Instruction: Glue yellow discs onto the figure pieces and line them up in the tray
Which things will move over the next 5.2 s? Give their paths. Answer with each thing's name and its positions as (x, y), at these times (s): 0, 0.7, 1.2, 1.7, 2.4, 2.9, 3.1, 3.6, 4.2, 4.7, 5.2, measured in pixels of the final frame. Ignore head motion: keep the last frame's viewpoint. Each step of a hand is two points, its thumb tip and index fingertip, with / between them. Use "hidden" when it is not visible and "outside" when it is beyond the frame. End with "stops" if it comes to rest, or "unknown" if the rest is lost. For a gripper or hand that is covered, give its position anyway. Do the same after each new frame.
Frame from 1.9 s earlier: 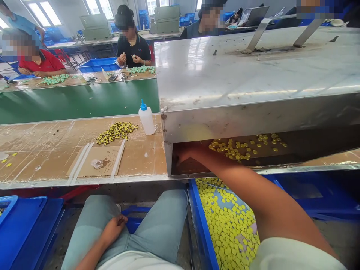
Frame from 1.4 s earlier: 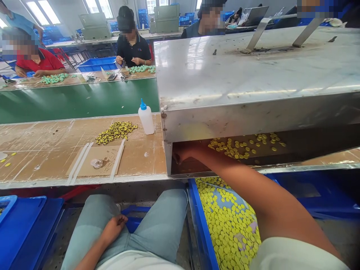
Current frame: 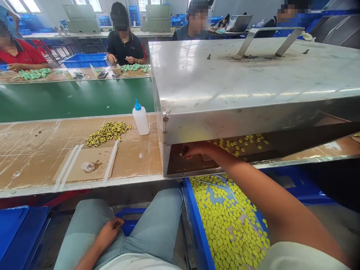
right hand: (183, 158)/(182, 157) (182, 167)/(186, 168) (178, 171)/(187, 169) (177, 175)/(185, 169) (179, 172)/(182, 170) (178, 174)/(180, 170) (176, 173)/(179, 169) (178, 170)/(184, 166) (177, 172)/(180, 170) (176, 171)/(178, 169) unknown

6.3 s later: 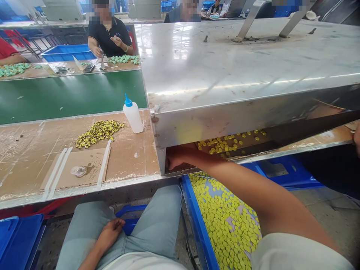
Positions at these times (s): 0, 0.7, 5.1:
right hand: (172, 170)/(170, 169) (172, 165)/(167, 165) (173, 165)/(170, 162)

